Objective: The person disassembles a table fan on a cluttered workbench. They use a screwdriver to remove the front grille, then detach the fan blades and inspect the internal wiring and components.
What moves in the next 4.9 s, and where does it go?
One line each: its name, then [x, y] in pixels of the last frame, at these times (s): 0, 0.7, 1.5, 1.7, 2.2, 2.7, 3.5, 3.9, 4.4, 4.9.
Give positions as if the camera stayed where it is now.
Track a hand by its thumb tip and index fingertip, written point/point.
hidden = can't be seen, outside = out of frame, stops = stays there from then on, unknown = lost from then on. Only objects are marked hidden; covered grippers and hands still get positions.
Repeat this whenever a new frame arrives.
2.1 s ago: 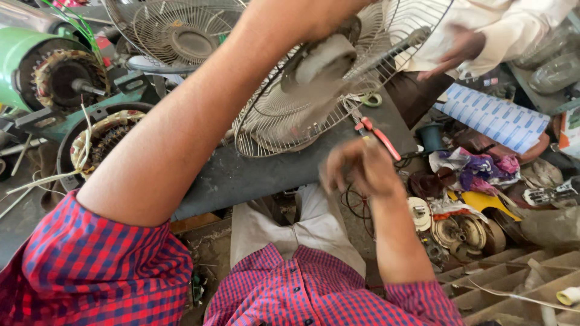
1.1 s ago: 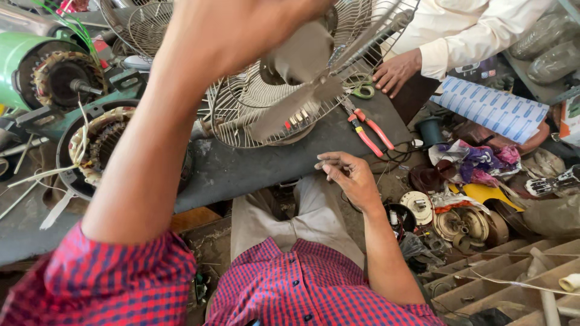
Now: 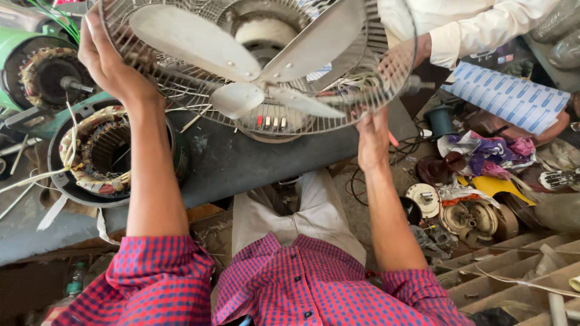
metal table fan with wire guard and round base: [263, 63] [243, 91] [212, 98] [209, 101] [213, 102] [207, 100] [179, 115] [154, 123] [154, 126] [167, 129]
left hand: [89, 25]/[98, 6] outside [103, 92]/[104, 59] [186, 185]/[165, 138] [264, 191]/[182, 147] [266, 195]/[186, 146] [178, 207]/[133, 136] [159, 216]/[123, 156] [147, 224]/[121, 166] [112, 271]/[123, 210]
right hand: [368, 117]/[377, 86] [305, 189]/[317, 171] [261, 206]/[265, 195] [258, 202]/[265, 191] [260, 196]/[264, 175] [306, 178]/[308, 146] [277, 172]/[275, 155] [269, 171]/[260, 155] [260, 175]/[248, 156] [311, 134]/[318, 107]

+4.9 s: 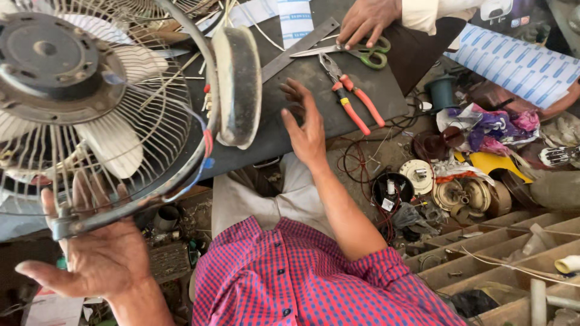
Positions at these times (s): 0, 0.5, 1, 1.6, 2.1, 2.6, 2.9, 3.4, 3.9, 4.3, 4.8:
metal table fan with wire guard and round base: [104, 104] [127, 110] [128, 118] [114, 120] [118, 124] [114, 122] [110, 119] [108, 114] [104, 117] stops
left hand: [35, 266]/[58, 196] [214, 183]/[174, 161] [224, 142]/[193, 128] [212, 167]/[198, 153] [208, 172]/[190, 148] [200, 171]/[181, 146] [194, 171]/[174, 146] [192, 168]/[173, 144] [185, 171]/[166, 148] [187, 172]/[170, 152] [186, 180]/[169, 158]
right hand: [283, 111]/[290, 80] [267, 91]/[262, 65] [263, 99]/[256, 75] [251, 99]/[247, 68] [247, 112]/[244, 67] [249, 104]/[245, 68] [254, 100]/[246, 74] [235, 87]/[223, 70] [229, 88]/[223, 66] [234, 91]/[232, 77] [240, 115]/[236, 100]

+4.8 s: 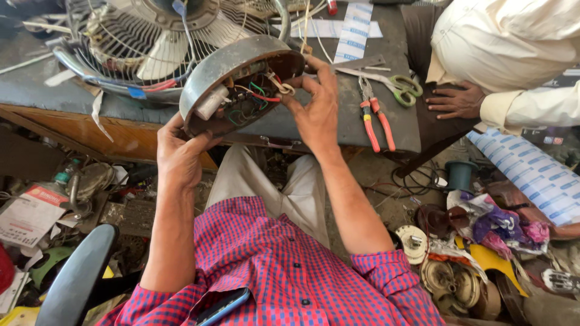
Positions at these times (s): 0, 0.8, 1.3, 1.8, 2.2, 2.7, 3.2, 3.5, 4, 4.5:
metal table fan with wire guard and round base: [179, 47] [181, 54] [178, 59] [173, 62] [174, 61] [175, 61] [171, 62] [171, 63] stops
left hand: [212, 132]/[208, 106] [211, 135]/[208, 112] [209, 143]/[205, 117] [209, 145]/[205, 120] [209, 144]/[205, 118] [209, 140]/[207, 115] [206, 140]/[203, 118] stops
right hand: [284, 100]/[288, 84] [277, 105]/[290, 98] [278, 106]/[293, 100] [297, 119]/[300, 106] [266, 118]/[280, 94] [287, 96]/[288, 82] [282, 101]/[285, 88] [271, 104]/[280, 87] [259, 120]/[267, 117] [250, 136]/[255, 129]

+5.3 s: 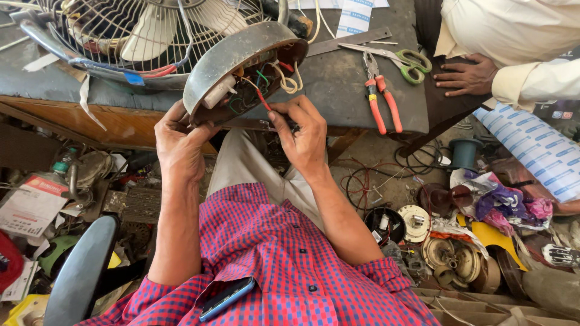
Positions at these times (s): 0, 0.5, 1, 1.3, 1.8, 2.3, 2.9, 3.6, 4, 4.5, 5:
metal table fan with wire guard and round base: [168, 36] [169, 37] [170, 36] [169, 38] [171, 41] [170, 41] [173, 33] [176, 33] [181, 40] [177, 45] [187, 50]
left hand: [213, 123]/[207, 97] [217, 125]/[211, 97] [218, 123]/[212, 97] [217, 124]/[210, 95] [220, 123]/[212, 95] [219, 125]/[212, 96] [222, 126]/[211, 97] [237, 129]/[224, 100] [236, 131]/[227, 105] stops
right hand: [272, 115]/[274, 109] [276, 113]/[277, 101] [229, 109]/[241, 93] [245, 106]/[254, 103] [257, 120]/[264, 118] [248, 128]/[258, 127] [272, 127]/[271, 122] [267, 162]/[261, 156] [263, 180]/[261, 173] [267, 190]/[264, 180] [267, 196]/[264, 182]

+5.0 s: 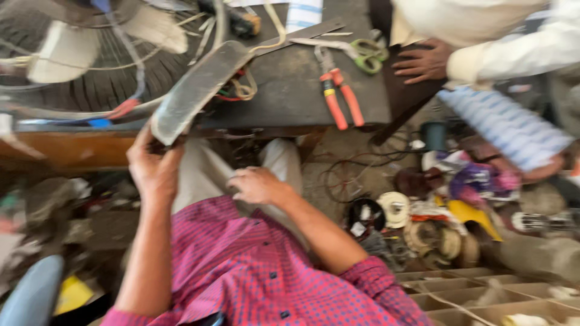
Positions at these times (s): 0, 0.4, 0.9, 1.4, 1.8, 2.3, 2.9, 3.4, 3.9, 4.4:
metal table fan with wire guard and round base: [113, 54] [106, 69] [117, 60] [126, 67] [130, 67] [133, 65] [126, 58] [115, 46] [108, 41] [105, 32]
left hand: [183, 135]/[167, 111] [179, 132]/[165, 109] [182, 130]/[175, 110] [192, 132]/[185, 114] [193, 131]/[184, 117] [194, 132]/[190, 116] [192, 131]/[184, 111] [189, 131]/[173, 105] [188, 132]/[173, 106] [189, 135]/[171, 107]

